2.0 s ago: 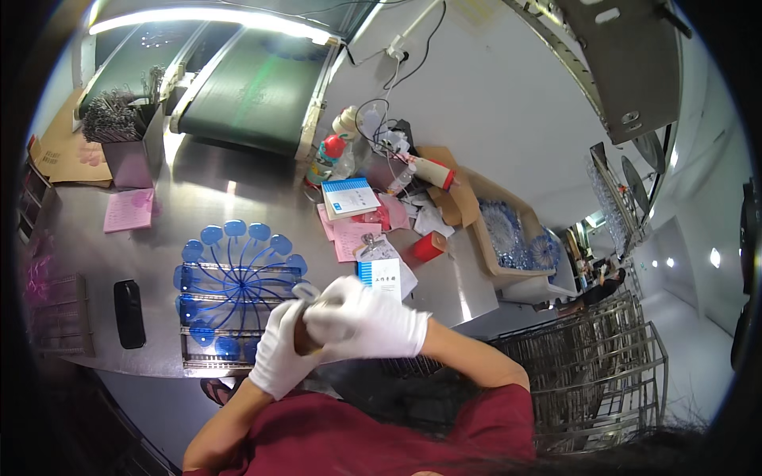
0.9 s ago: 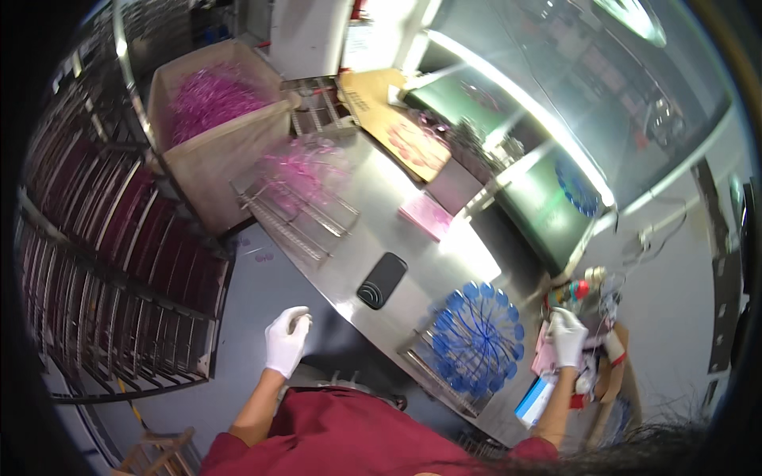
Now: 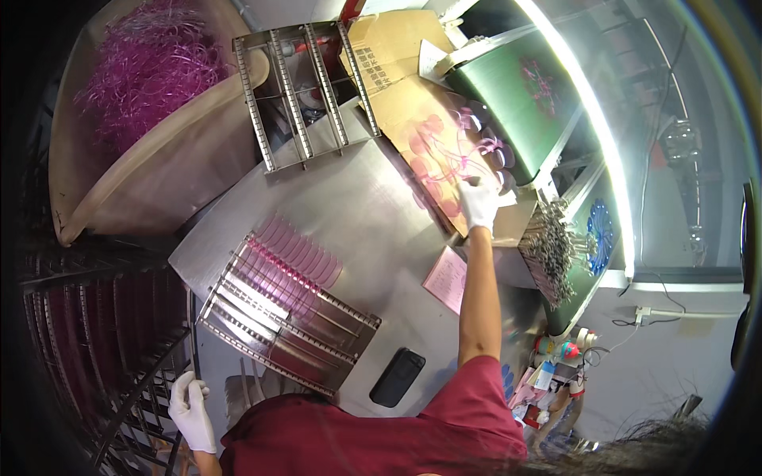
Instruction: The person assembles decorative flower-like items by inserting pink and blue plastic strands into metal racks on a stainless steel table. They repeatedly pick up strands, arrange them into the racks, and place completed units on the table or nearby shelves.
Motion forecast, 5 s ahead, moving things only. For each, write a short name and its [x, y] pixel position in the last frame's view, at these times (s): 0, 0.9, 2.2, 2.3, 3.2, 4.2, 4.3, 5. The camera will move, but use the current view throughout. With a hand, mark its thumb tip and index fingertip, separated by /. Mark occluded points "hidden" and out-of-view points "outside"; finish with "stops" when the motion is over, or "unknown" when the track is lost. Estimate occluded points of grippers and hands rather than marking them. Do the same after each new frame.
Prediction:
pink plastic lens wheel: [458, 167] [341, 378] outside outside outside hidden hidden hidden
stack of pink lenses: hidden hidden outside outside outside [372, 466] [317, 445] [338, 434]
left hand: [192, 382]/[191, 373] [329, 390]/[357, 310] outside outside [264, 468]/[297, 447] unknown
right hand: [462, 181]/[464, 183] [350, 385]/[353, 360] [416, 475]/[443, 474] outside outside [339, 447]/[374, 440] [315, 434]/[327, 418] [298, 439]/[335, 432]

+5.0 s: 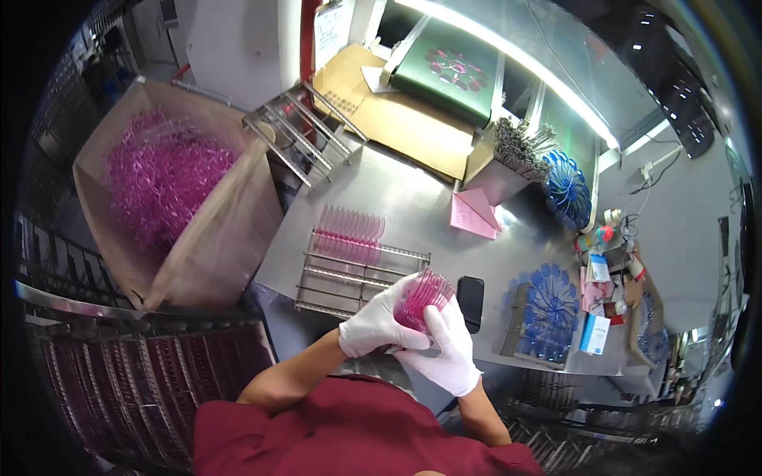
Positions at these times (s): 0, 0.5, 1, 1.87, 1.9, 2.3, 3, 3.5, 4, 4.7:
stack of pink lenses: [423, 301] [409, 274] [385, 244] [388, 249] [392, 248] [393, 242] [392, 245] hidden hidden hidden
metal rack with pink lenses: [357, 276] [357, 276] [357, 276] [357, 276] [357, 276] [357, 276] [357, 276] [357, 276] [357, 276] [381, 291]
left hand: [426, 338]/[435, 283] [393, 293]/[394, 267] [339, 295]/[332, 283] [334, 291]/[321, 284] [334, 292]/[322, 284] [381, 301]/[347, 257] [379, 257]/[382, 225] [383, 240]/[384, 217] [499, 149]/[494, 147] [502, 127]/[496, 125]
right hand: [401, 350]/[421, 305] [417, 312]/[413, 282] [381, 259]/[379, 239] [381, 270]/[382, 246] [385, 271]/[386, 246] [402, 288]/[408, 249] [390, 271]/[391, 250] [391, 271]/[390, 237] [398, 271]/[401, 241] [370, 328]/[372, 322]

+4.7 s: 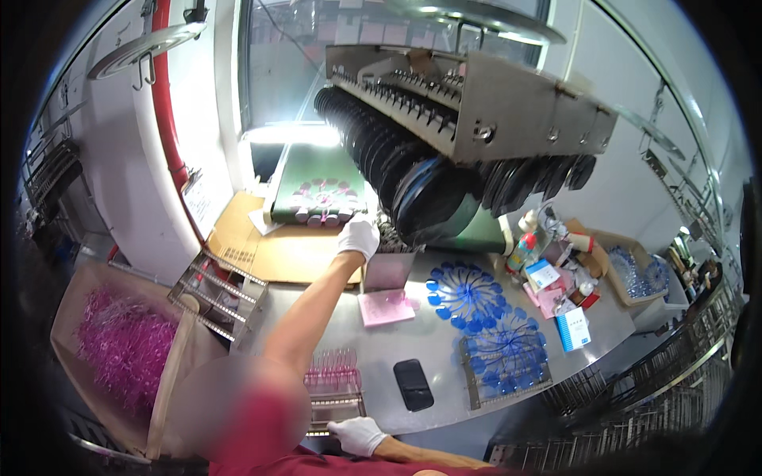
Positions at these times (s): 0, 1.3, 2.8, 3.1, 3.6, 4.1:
metal rack with pink lenses: [331, 403] [358, 407] [312, 418] [309, 414] [308, 413] [294, 414]
thin metal rod: [369, 217] [235, 390] [304, 387] [308, 383] [293, 388] [276, 387]
left hand: [368, 220]/[364, 219] [175, 366]/[180, 366] [249, 395]/[251, 402] [249, 394]/[247, 389] [248, 411]/[231, 386] [225, 410]/[207, 388]
right hand: [334, 437]/[334, 431] [398, 422]/[413, 417] [345, 446]/[357, 439] [347, 396]/[346, 382] [355, 404]/[353, 391] [518, 362]/[517, 360]

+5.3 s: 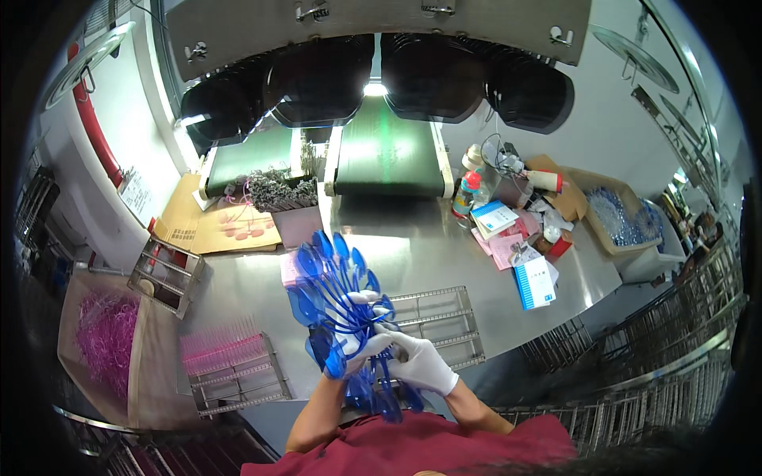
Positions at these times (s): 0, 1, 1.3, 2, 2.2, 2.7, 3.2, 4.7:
blue plastic lens wheel: [360, 326] [320, 394] [333, 379] [383, 375] [373, 382] [319, 382] [315, 367] [299, 355]
blue plastic lens wheel: [351, 315] [319, 394] [340, 376] [387, 374] [371, 382] [315, 381] [312, 366] [296, 355]
small stack of blue lenses: hidden [396, 352] [444, 323] [490, 291] stops
thick stack of blue lenses: hidden hidden hidden hidden hidden [398, 338] [445, 366] [437, 422]
left hand: [384, 338]/[360, 299] [334, 434]/[352, 402] [339, 422]/[347, 387] [387, 417]/[391, 381] [368, 421]/[384, 382] [328, 416]/[337, 372] [325, 378]/[353, 357] [310, 362]/[318, 330]
right hand: [388, 362]/[374, 329] [389, 344]/[387, 316] [498, 324]/[496, 319] [441, 305]/[431, 274] [411, 342]/[397, 319] [388, 322]/[375, 294] [455, 366]/[451, 365] [442, 436]/[429, 433]

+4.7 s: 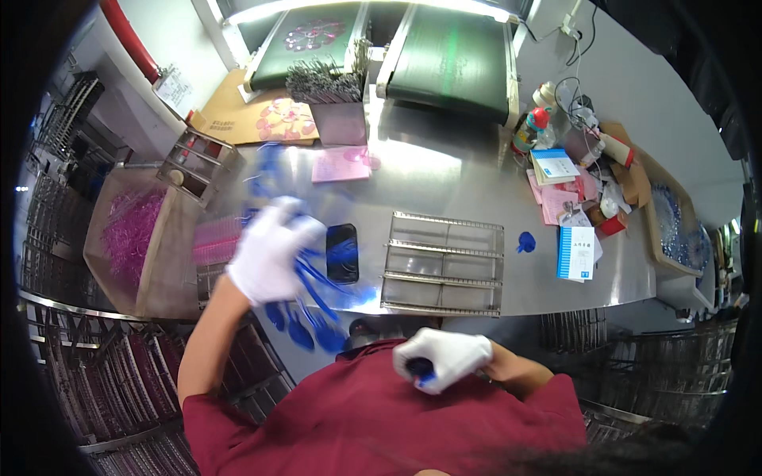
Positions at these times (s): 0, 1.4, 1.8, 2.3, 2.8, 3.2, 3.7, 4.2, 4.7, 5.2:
blue plastic lens wheel: [292, 256] [251, 238] [288, 239] [278, 248] [264, 252] [302, 290] [264, 292] [222, 271] [326, 292] [310, 161]
blue plastic lens wheel: [292, 256] [248, 238] [287, 239] [280, 248] [256, 255] [303, 289] [264, 290] [220, 276] [327, 292] [320, 161]
thick stack of blue lenses: [421, 370] [383, 323] [365, 353] [365, 336] [375, 350] [360, 295] [372, 266] [382, 271] [391, 275] [437, 309]
left hand: [304, 266]/[318, 231] [267, 237]/[245, 207] [297, 251]/[280, 204] [314, 252]/[287, 212] [258, 264]/[235, 217] [322, 296]/[285, 246] [257, 320]/[243, 238] [208, 289]/[202, 230] [324, 312]/[324, 250] [402, 242]/[391, 167]
right hand: [420, 388]/[409, 379] [372, 344]/[368, 332] [364, 345]/[373, 331] [367, 328]/[364, 308] [376, 336]/[373, 326] [361, 304]/[359, 283] [361, 283]/[356, 255] [410, 319]/[407, 309] [384, 283]/[387, 259] [431, 319]/[434, 295]

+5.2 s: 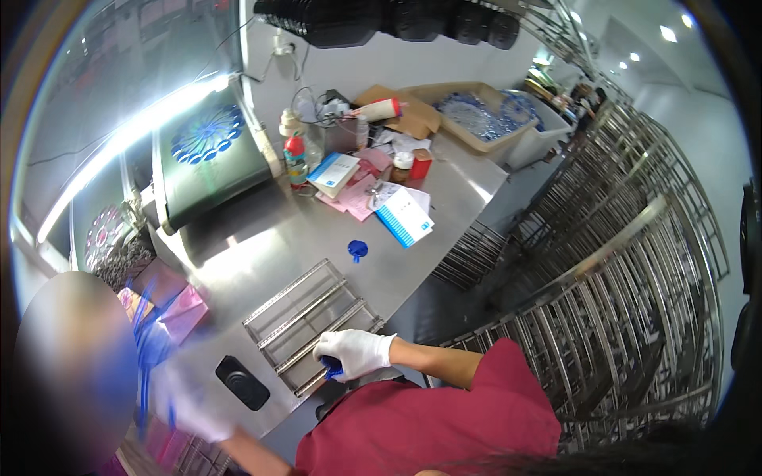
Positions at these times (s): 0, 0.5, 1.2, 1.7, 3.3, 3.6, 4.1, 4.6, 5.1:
blue plastic lens wheel: [145, 351] [470, 124] hidden hidden hidden hidden hidden hidden hidden
thick stack of blue lenses: [332, 365] [302, 414] [271, 405] [260, 306] [299, 272] [287, 291] [319, 272] [298, 284] [291, 287]
left hand: [242, 357]/[184, 318] [313, 410]/[303, 375] [300, 409]/[269, 367] [289, 349]/[269, 341] [315, 289]/[298, 275] [282, 319]/[260, 290] [317, 299]/[310, 265] [298, 303]/[283, 271] [140, 255]/[133, 257]
right hand: [335, 375]/[320, 358] [307, 423]/[274, 404] [291, 418]/[252, 405] [266, 298]/[256, 291] [306, 273]/[296, 261] [288, 292]/[281, 288] [329, 280]/[313, 255] [312, 286]/[292, 264] [316, 278]/[306, 258]

